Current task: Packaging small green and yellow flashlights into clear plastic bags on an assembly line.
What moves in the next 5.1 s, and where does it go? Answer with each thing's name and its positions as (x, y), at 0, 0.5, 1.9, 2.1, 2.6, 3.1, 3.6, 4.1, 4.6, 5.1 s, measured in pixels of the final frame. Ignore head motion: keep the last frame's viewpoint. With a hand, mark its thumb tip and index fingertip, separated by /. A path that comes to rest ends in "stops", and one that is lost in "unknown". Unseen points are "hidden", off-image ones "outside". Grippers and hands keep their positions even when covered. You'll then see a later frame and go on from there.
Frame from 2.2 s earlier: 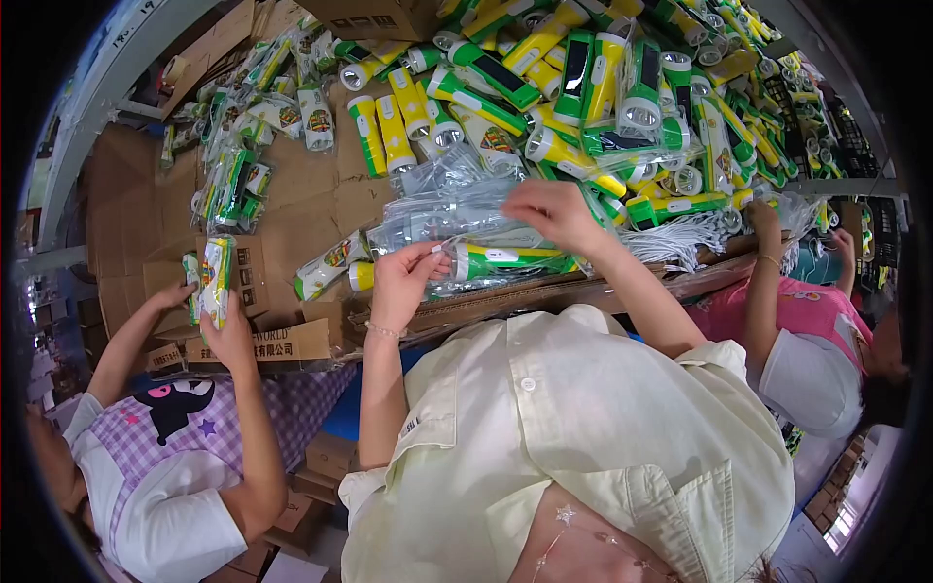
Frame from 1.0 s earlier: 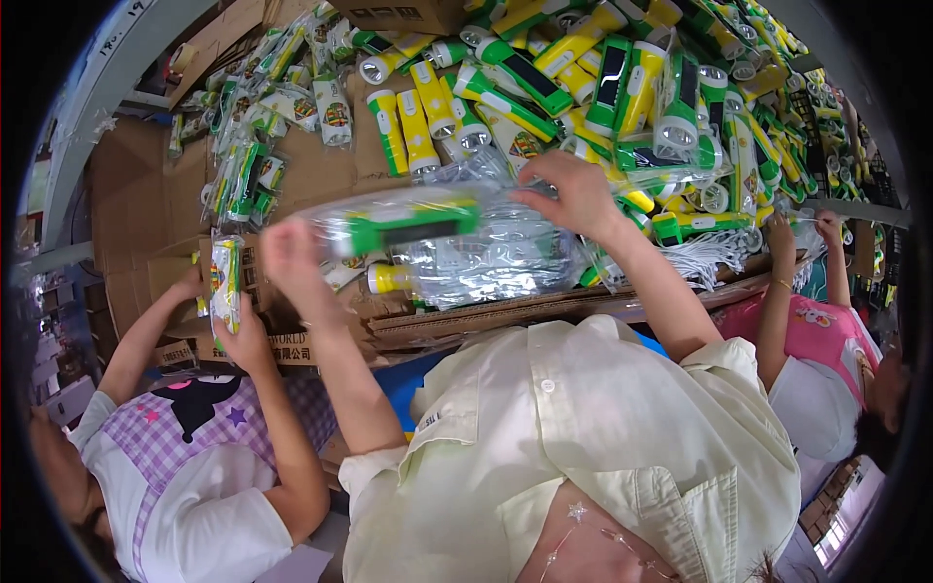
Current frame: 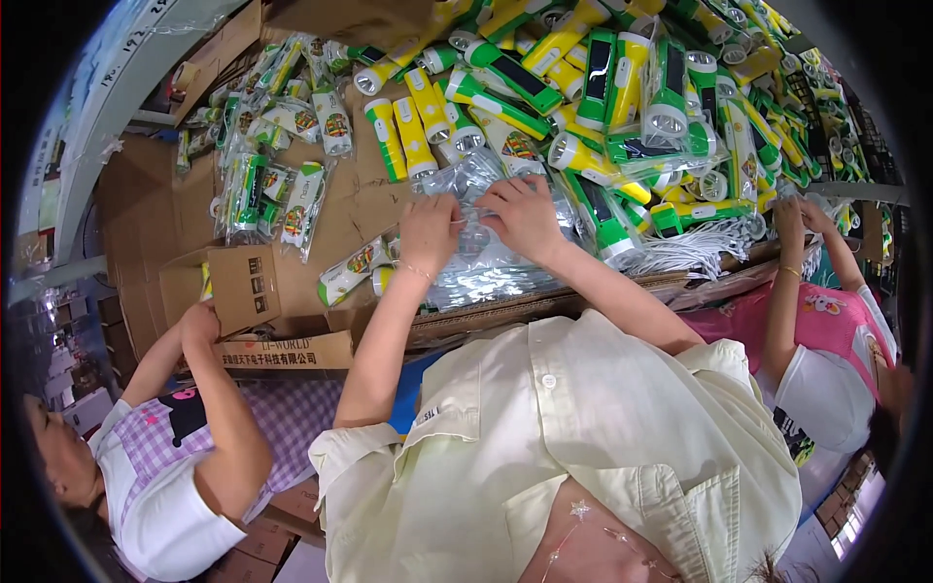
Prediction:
green and yellow flashlight: (510, 73) (510, 73) (510, 73) (510, 73) (510, 87) (515, 256) (535, 239) (516, 244) (519, 241) (508, 242)
clear plastic bag: (478, 233) (484, 250) (481, 216) (481, 223) (483, 215) (478, 211) (515, 232) (513, 234) (511, 230) (498, 225)
white cable: hidden hidden hidden hidden hidden hidden hidden (668, 237) (725, 109) (490, 218)
left hand: (458, 222)/(452, 217) (476, 243)/(468, 229) (468, 242)/(462, 238) (416, 260)/(416, 249) (422, 236)/(411, 246) (447, 232)/(443, 224) (478, 250)/(467, 237) (445, 232)/(442, 232) (447, 230)/(445, 230) (447, 238)/(445, 234)
right hand: (486, 221)/(484, 210) (494, 235)/(497, 228) (539, 248)/(526, 248) (550, 245)/(553, 240) (505, 94)/(535, 91) (518, 268)/(488, 218) (533, 252)/(509, 219) (665, 253)/(666, 250) (685, 170)/(675, 146) (556, 221)/(552, 219)

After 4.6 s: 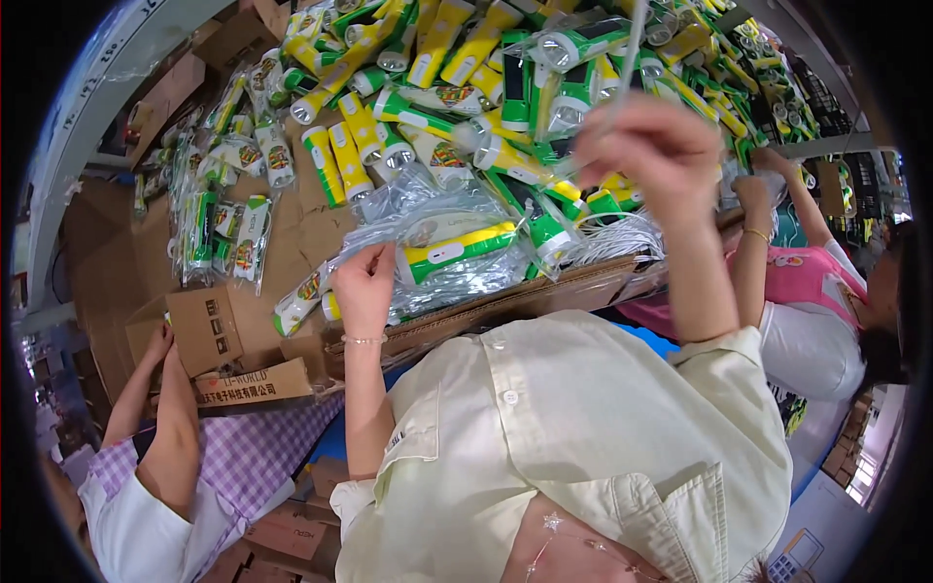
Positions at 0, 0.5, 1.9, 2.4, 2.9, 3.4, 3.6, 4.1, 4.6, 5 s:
green and yellow flashlight: (458, 249) (448, 251) (466, 253) (465, 251) (468, 247) (468, 253) (466, 254) (452, 264) (244, 208) (192, 232)
clear plastic bag: (449, 239) (438, 235) (451, 240) (454, 240) (456, 238) (457, 242) (455, 246) (436, 260) (244, 204) (193, 237)
white cable: (627, 73) (429, 230) (448, 229) (434, 233) (444, 229) (439, 232) (438, 231) hidden hidden hidden
left hand: (386, 246)/(386, 247) (387, 254)/(386, 251) (399, 250)/(400, 251) (402, 245)/(403, 242) (393, 245)/(393, 245) (400, 257)/(399, 250) (403, 272)/(401, 252) (379, 264)/(379, 262) (182, 233)/(184, 234) (339, 221)/(337, 211)
right hand: (594, 142)/(580, 120) (495, 225)/(491, 224) (508, 223)/(509, 224) (444, 226)/(437, 217) (494, 221)/(488, 218) (462, 227)/(467, 225) (457, 231)/(462, 216) (399, 259)/(406, 248) (436, 217)/(434, 203) (424, 235)/(422, 225)

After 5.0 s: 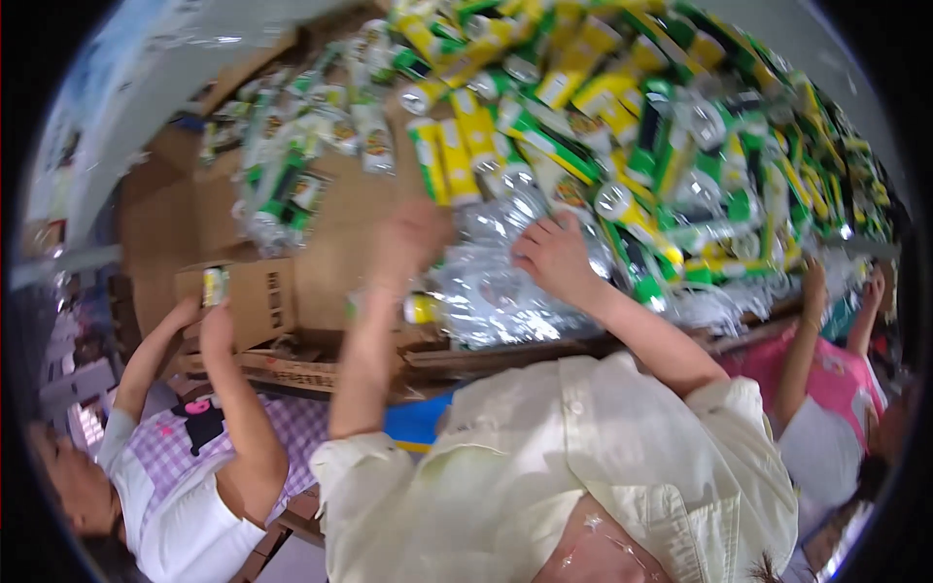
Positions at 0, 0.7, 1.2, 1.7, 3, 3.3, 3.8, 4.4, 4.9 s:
clear plastic bag: (503, 270) (517, 321) (533, 373) (539, 379) (542, 347) (540, 332) (509, 293) (481, 286) (512, 293)
left hand: (433, 230)/(432, 218) (511, 281)/(501, 257) (545, 299)/(543, 288) (540, 302)/(535, 298) (534, 305)/(527, 296) (523, 313)/(518, 304) (491, 299)/(485, 298) (463, 291)/(450, 296) (457, 283)/(449, 294)
right hand: (520, 263)/(520, 254) (533, 278)/(536, 274) (559, 291)/(556, 286) (559, 307)/(551, 303) (553, 303)/(550, 303) (570, 302)/(561, 302) (568, 296)/(556, 293) (546, 153)/(576, 148) (544, 164)/(565, 164)

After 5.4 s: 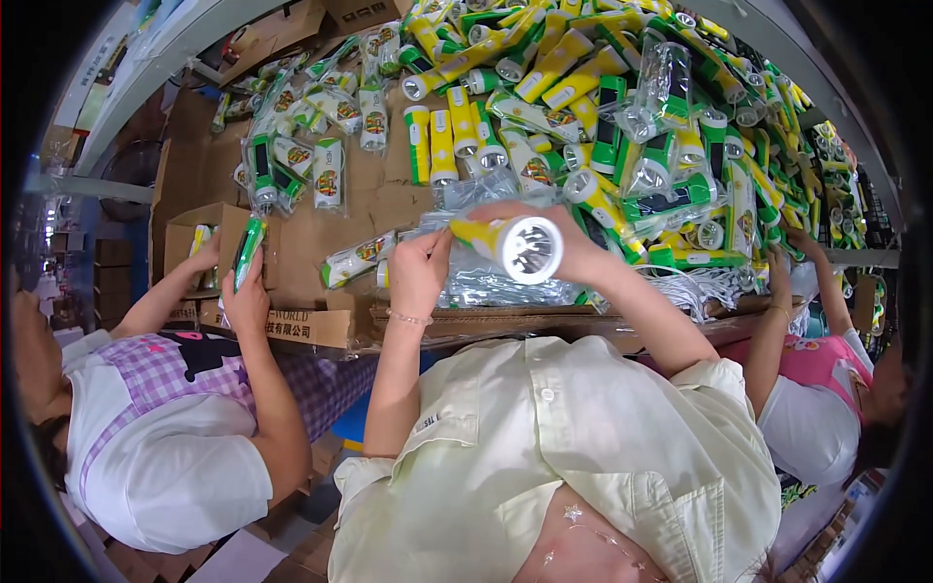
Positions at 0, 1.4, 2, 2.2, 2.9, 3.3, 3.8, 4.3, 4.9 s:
green and yellow flashlight: (503, 240) (491, 252) (496, 254) (492, 251) (492, 252) (500, 255) (508, 252) (399, 226) (288, 139)
clear plastic bag: (474, 240) (488, 242) (491, 242) (488, 241) (484, 239) (487, 243) (506, 248) (393, 220) (287, 143)
white cable: hidden (648, 251) (654, 264) (709, 201) (481, 232) (482, 238) hidden hidden hidden
left hand: (448, 233)/(446, 250) (426, 244)/(429, 243) (434, 242)/(434, 242) (432, 240)/(431, 241) (434, 238)/(438, 240) (444, 263)/(443, 245) (429, 261)/(433, 256) (310, 216)/(312, 217) (464, 237)/(468, 216)
right hand: (502, 258)/(481, 217) (658, 246)/(658, 239) (662, 270)/(661, 267) (699, 201)/(697, 192) (526, 240)/(518, 236) (530, 248)/(528, 245) (442, 259)/(437, 246) (535, 200)/(535, 195) (495, 238)/(497, 227)

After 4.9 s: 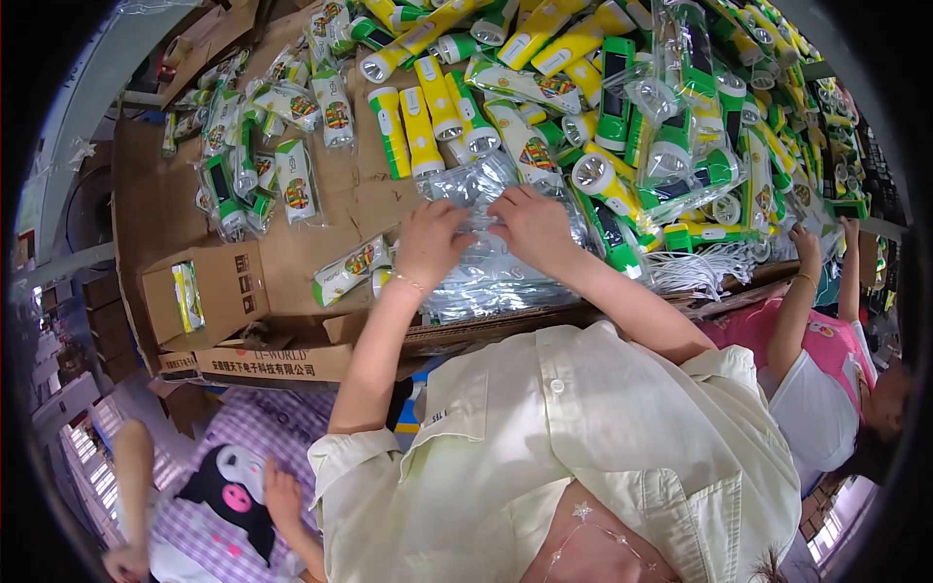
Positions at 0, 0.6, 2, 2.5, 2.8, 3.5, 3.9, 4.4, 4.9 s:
green and yellow flashlight: (389, 133) (389, 133) (389, 133) (387, 132) (347, 131) (502, 255) (515, 268) (521, 268) (498, 282)
clear plastic bag: (484, 240) (502, 273) (477, 288) (487, 288) (480, 254) (503, 241) (523, 260) (527, 262) (496, 264)
white cable: hidden hidden hidden hidden hidden hidden hidden (685, 236) (448, 305)
left hand: (462, 233)/(463, 209) (483, 251)/(478, 241) (388, 287)/(376, 293) (428, 296)/(421, 298) (425, 276)/(421, 284) (437, 264)/(433, 247) (445, 259)/(444, 258) (457, 256)/(447, 252) (467, 253)/(460, 252)
right hand: (496, 229)/(498, 218) (508, 248)/(509, 242) (550, 247)/(538, 237) (396, 141)/(372, 142) (370, 142)/(358, 116) (521, 263)/(496, 236) (635, 264)/(626, 254) (690, 236)/(689, 233) (516, 280)/(503, 268)

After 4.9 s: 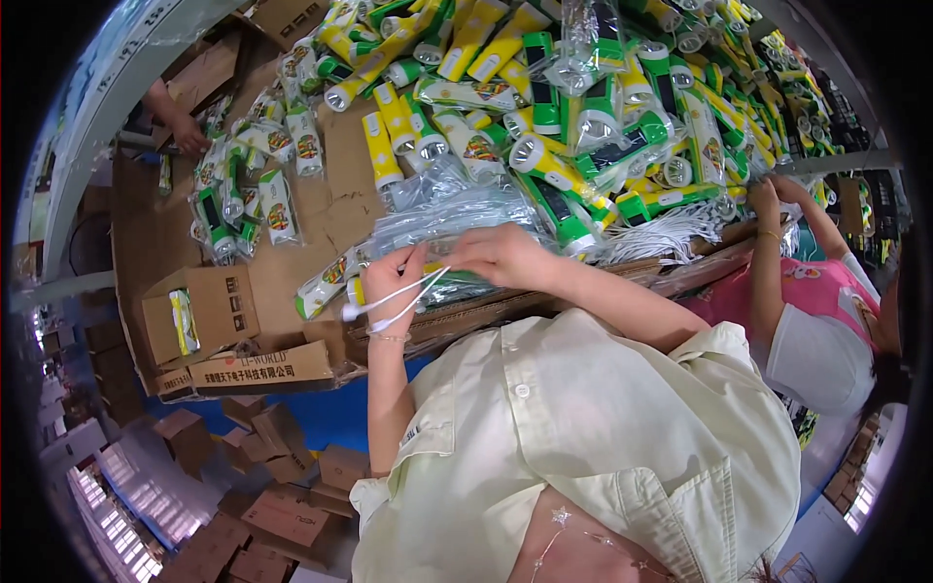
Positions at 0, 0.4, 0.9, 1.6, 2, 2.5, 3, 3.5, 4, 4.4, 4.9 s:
green and yellow flashlight: (455, 274) (472, 275) (473, 273) (476, 278) (482, 278) (481, 273) (460, 268) (294, 218) (228, 181) stops
clear plastic bag: (445, 251) (465, 259) (470, 258) (474, 267) (477, 267) (473, 265) (457, 263) (299, 214) (228, 185) stops
white cable: (405, 294) (466, 253) (476, 274) (491, 308) (470, 259) (461, 256) hidden hidden hidden hidden hidden
clear plastic bag: hidden hidden hidden hidden hidden hidden hidden (438, 246) (438, 246) (447, 239) (463, 248)
left hand: (423, 250)/(418, 252) (433, 253)/(425, 250) (442, 267)/(438, 259) (439, 275)/(438, 262) (435, 275)/(433, 267) (431, 279)/(434, 263) (411, 261)/(411, 263) (220, 223)/(220, 224) (374, 222)/(371, 199) (439, 247)/(433, 224) (460, 265)/(445, 229)
right hand: (467, 265)/(452, 254) (523, 254)/(524, 251) (510, 248)/(518, 249) (516, 296)/(512, 285) (529, 259)/(523, 255) (495, 253)/(497, 245) (446, 250)/(447, 243) (473, 211)/(473, 194) (452, 231)/(451, 222) (451, 232)/(455, 225) (473, 241)/(472, 236)

